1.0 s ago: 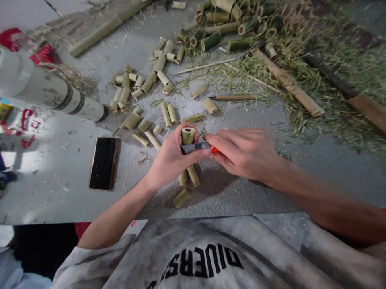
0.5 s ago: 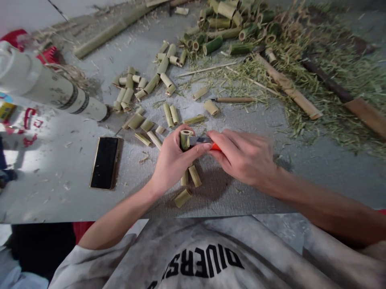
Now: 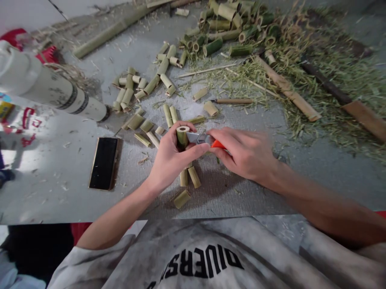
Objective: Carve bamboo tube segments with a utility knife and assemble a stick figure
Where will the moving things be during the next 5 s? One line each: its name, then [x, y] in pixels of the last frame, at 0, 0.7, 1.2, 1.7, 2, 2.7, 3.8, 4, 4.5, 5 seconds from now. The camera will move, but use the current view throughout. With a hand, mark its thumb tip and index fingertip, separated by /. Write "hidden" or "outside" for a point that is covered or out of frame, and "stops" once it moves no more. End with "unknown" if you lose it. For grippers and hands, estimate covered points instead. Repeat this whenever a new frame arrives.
short green bamboo tube segment: [183, 136] [187, 135] [188, 134] [187, 135] [186, 137] [182, 139] [186, 137] [189, 135] [187, 136] [191, 134]
left hand: [209, 143]/[195, 135] [210, 153]/[199, 129] [209, 148]/[199, 134] [213, 148]/[193, 139] [209, 143]/[193, 138] [208, 140]/[190, 143] [211, 145]/[196, 138] [213, 150]/[199, 137] [210, 150]/[200, 125] [209, 146]/[199, 138]

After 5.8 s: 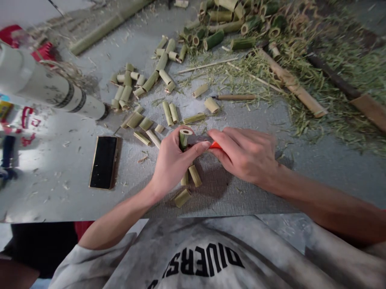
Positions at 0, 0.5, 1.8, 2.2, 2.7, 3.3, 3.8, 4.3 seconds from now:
orange utility knife: [213, 144] [216, 143] [224, 131] [230, 127] [225, 130] [218, 137] [202, 131] [204, 152]
short green bamboo tube segment: [185, 138] [184, 142] [186, 138] [195, 136] [195, 135] [194, 137] [174, 143] [179, 148]
left hand: [210, 141]/[192, 144] [215, 142]/[190, 151] [180, 118]/[191, 130] [195, 127]/[185, 132] [205, 141]/[201, 124] [207, 146]/[206, 128] [196, 156]/[183, 140] [202, 164]/[189, 147]
right hand: [206, 147]/[209, 136] [210, 145]/[210, 134] [216, 135]/[215, 124] [221, 131]/[218, 119] [219, 135]/[213, 123] [213, 142]/[208, 130] [197, 137]/[197, 131] [205, 155]/[201, 152]

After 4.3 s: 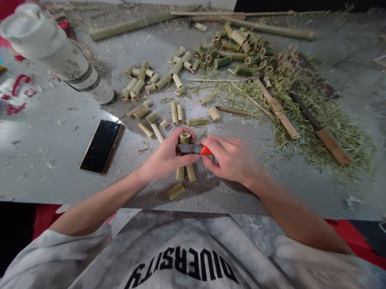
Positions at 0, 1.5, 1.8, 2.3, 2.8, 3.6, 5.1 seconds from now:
orange utility knife: [204, 150] [204, 150] [207, 146] [204, 151] [208, 145] stops
short green bamboo tube segment: [185, 141] [184, 141] [184, 150] [185, 141] [180, 141] [180, 144] [187, 143]
left hand: [203, 158]/[193, 142] [202, 153]/[191, 144] [201, 147]/[182, 154] [204, 155]/[194, 143] [200, 147]/[186, 144] [196, 140]/[183, 151] [200, 150]/[197, 143]
right hand: [205, 153]/[201, 150] [201, 152]/[201, 146] [203, 150]/[202, 137] [200, 152]/[199, 146] [203, 149]/[202, 139] stops

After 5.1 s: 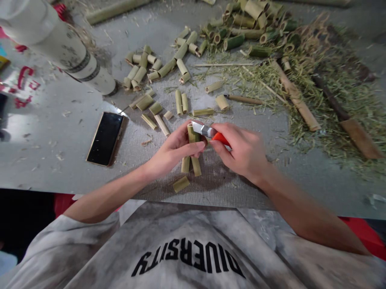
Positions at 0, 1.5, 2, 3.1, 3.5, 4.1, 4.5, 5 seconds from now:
orange utility knife: [216, 135] [210, 142] [210, 142] [209, 142] [209, 142] [217, 136] [210, 143] [209, 143]
left hand: [207, 143]/[204, 135] [212, 146]/[202, 134] [211, 147]/[202, 133] [210, 146]/[196, 137] [208, 145]/[192, 140] [202, 136]/[188, 143] [207, 144]/[198, 133] [206, 144]/[197, 132]
right hand: [211, 140]/[209, 131] [208, 145]/[205, 139] [211, 144]/[205, 139] [207, 143]/[205, 139] [207, 143]/[205, 136] [212, 139]/[208, 127] [208, 144]/[205, 138] [209, 144]/[206, 139]

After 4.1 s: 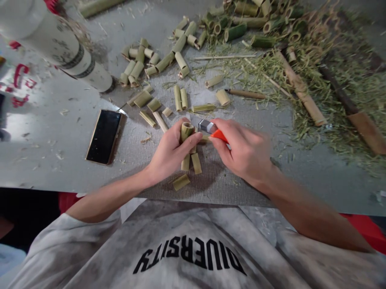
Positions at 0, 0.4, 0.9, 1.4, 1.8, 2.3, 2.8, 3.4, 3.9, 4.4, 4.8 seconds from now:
orange utility knife: [217, 132] [210, 140] [208, 140] [209, 139] [207, 138] [217, 130] [207, 139] stops
short green bamboo tube segment: [187, 132] [187, 128] [186, 127] [187, 127] [185, 127] [179, 129] [181, 127] [186, 130] stops
left hand: [202, 133]/[187, 140] [207, 141]/[197, 130] [205, 141]/[196, 129] [210, 142]/[191, 133] [210, 140]/[191, 134] [199, 128]/[182, 138] [207, 144]/[187, 131] [215, 152]/[192, 135] [214, 152]/[192, 137] [211, 143]/[189, 138] [213, 148]/[190, 138]
right hand: [211, 135]/[208, 123] [208, 141]/[205, 135] [209, 141]/[206, 135] [208, 139]/[206, 134] [207, 137]/[204, 130] [214, 133]/[209, 122] [203, 141]/[202, 134] [207, 142]/[203, 137] [205, 143]/[204, 137] [208, 139]/[203, 131] [206, 142]/[202, 137]

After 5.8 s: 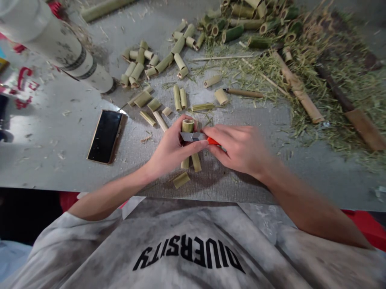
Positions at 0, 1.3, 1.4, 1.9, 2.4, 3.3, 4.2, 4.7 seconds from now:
orange utility knife: [209, 140] [216, 129] [216, 129] [218, 126] [216, 128] [214, 130] [206, 140] [208, 140]
left hand: [216, 144]/[195, 134] [186, 113]/[192, 129] [186, 113]/[191, 129] [200, 127]/[185, 124] [201, 136]/[198, 118] [202, 132]/[195, 119] [208, 147]/[196, 120] [211, 147]/[195, 124]
right hand: [207, 141]/[203, 137] [213, 131]/[208, 122] [213, 131]/[208, 122] [214, 131]/[209, 120] [212, 133]/[208, 122] [211, 135]/[206, 126] [205, 143]/[202, 140] [204, 142]/[202, 138]

